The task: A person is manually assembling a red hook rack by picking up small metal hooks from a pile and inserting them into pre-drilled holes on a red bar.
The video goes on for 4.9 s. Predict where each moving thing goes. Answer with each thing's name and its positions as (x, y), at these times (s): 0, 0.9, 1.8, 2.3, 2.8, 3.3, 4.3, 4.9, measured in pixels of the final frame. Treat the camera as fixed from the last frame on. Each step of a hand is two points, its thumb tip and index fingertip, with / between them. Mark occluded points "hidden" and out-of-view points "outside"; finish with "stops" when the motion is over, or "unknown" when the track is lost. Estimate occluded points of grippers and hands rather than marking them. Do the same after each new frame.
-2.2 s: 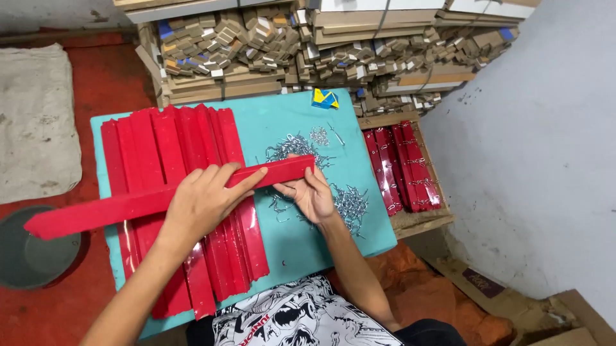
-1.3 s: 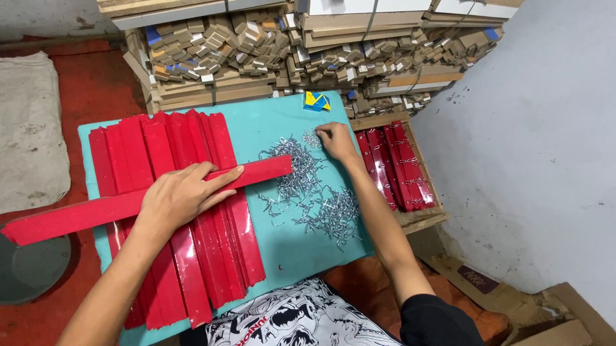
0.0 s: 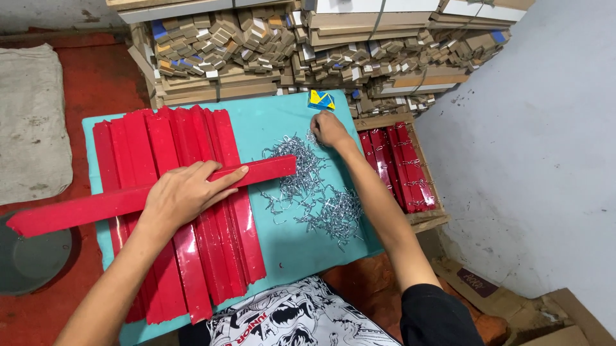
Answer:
long red bar: (154, 196) (152, 190) (146, 195) (141, 197) (146, 203) (163, 201) (162, 206) (168, 202)
small metal screw hook: hidden (283, 145) (258, 161) (257, 162) (260, 164) (264, 166) hidden (266, 164)
left hand: (235, 191)/(240, 175) (216, 176)/(243, 170) (208, 173)/(243, 174) (206, 172)/(242, 173) (217, 177)/(250, 173) (223, 183)/(254, 179) (231, 187)/(254, 179) (236, 189)/(252, 178)
right hand: (314, 129)/(314, 130) (282, 139)/(278, 133) (258, 157)/(254, 160) (259, 156)/(256, 161) (264, 164)/(261, 165) (273, 163)/(263, 167) (273, 167)/(272, 169) (272, 163)/(262, 164)

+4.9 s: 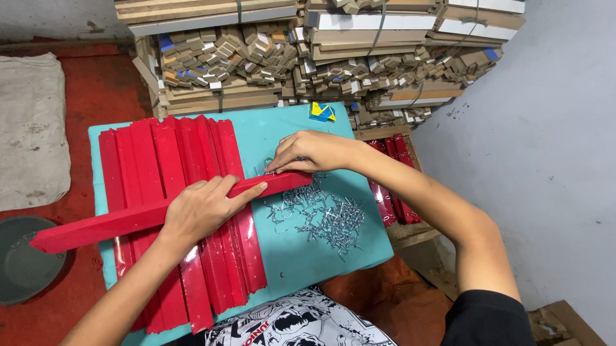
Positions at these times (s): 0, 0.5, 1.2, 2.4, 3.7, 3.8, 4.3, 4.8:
left hand: (240, 197)/(256, 186) (238, 196)/(257, 187) (237, 187)/(258, 179) (247, 197)/(260, 187) (245, 198)/(259, 190) (245, 199)/(260, 190) (250, 200)/(261, 191) (253, 204)/(265, 194)
right hand: (277, 172)/(267, 173) (277, 173)/(277, 174) (281, 168)/(287, 167) (283, 170)/(286, 172) (285, 172)/(284, 175) (283, 175)/(284, 177) (283, 179)/(278, 185) (282, 180)/(278, 188)

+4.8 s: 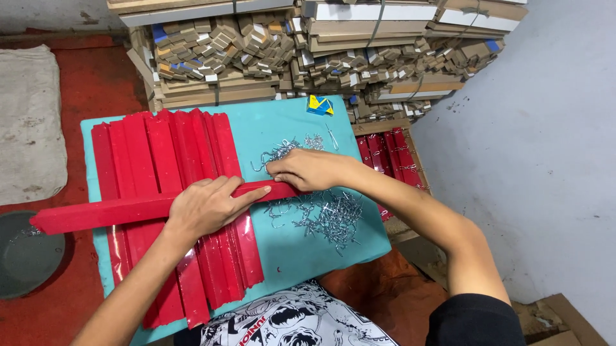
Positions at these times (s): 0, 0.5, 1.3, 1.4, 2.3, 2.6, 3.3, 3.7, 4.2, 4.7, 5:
long red bar: (171, 205) (166, 205) (166, 201) (166, 201) (154, 202) (164, 205) (161, 205) stops
left hand: (248, 200)/(260, 190) (243, 199)/(255, 188) (240, 201)/(253, 188) (239, 202)/(253, 188) (239, 197)/(251, 187) (241, 202)/(251, 187) (239, 203)/(251, 190) (239, 201)/(249, 187) stops
right hand: (277, 176)/(274, 184) (270, 170)/(277, 172) (267, 164)/(257, 172) (269, 169)/(258, 175) (265, 176)/(269, 181) (269, 160)/(259, 159) (262, 178)/(257, 175) (260, 172)/(261, 173) (258, 172)/(264, 175) (257, 167)/(250, 170) (257, 172)/(252, 172)

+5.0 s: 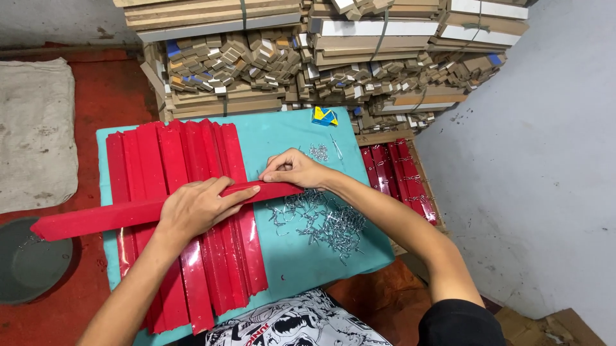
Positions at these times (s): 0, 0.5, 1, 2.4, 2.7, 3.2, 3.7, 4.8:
right hand: (263, 180)/(258, 180) (275, 191)/(270, 191) (268, 186)/(270, 189) (266, 179)/(269, 180) (266, 172)/(273, 176) (263, 169)/(258, 174) (262, 175)/(268, 175) (271, 185)/(276, 185)

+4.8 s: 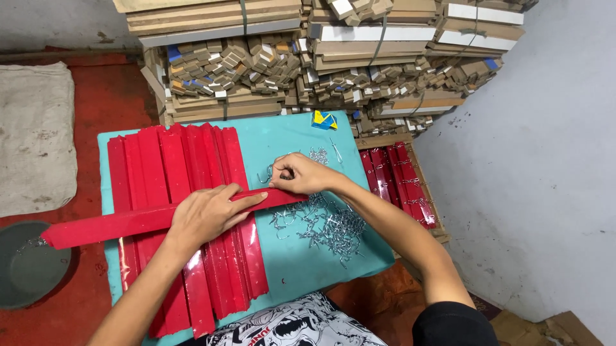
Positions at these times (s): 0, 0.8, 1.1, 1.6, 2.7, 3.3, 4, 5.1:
long red bar: (176, 215) (183, 217) (187, 215) (189, 216) (190, 213) (198, 211) (185, 209) (192, 193)
left hand: (248, 215)/(258, 201) (248, 227)/(262, 212) (254, 224)/(268, 211) (251, 224)/(263, 209) (255, 220)/(269, 206) (261, 219)/(274, 205) (248, 212)/(260, 198) (252, 197)/(263, 183)
right hand: (272, 188)/(277, 189) (283, 194)/(284, 194) (276, 194)/(291, 202) (285, 188)/(282, 188) (281, 190)/(292, 197) (287, 187)/(298, 200) (337, 160)/(339, 158) (299, 162)/(298, 162)

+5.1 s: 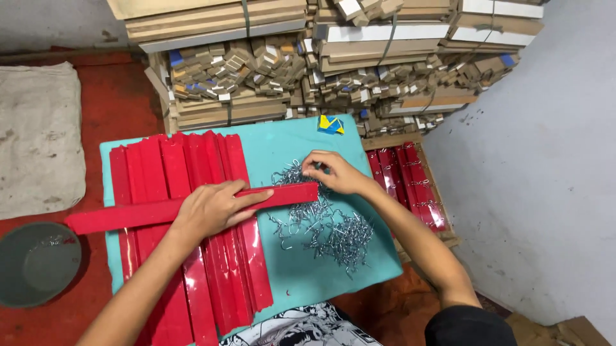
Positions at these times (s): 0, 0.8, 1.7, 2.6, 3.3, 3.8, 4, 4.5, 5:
long red bar: (193, 209) (192, 205) (196, 208) (204, 214) (185, 215) (185, 218) (197, 218) (190, 215) (209, 221)
left hand: (254, 212)/(266, 197) (254, 209)/(265, 194) (255, 210)/(266, 195) (265, 216)/(276, 202) (246, 209)/(255, 192) (253, 210)/(259, 197) (259, 213)/(268, 200) (250, 205)/(260, 189) (273, 216)/(282, 204)
right hand: (304, 174)/(302, 173) (299, 172)/(298, 172) (294, 174)/(294, 173) (257, 188)/(251, 174) (293, 154)/(283, 148) (251, 191)/(240, 182) (242, 177)/(238, 147) (300, 161)/(309, 135) (269, 189)/(270, 163)

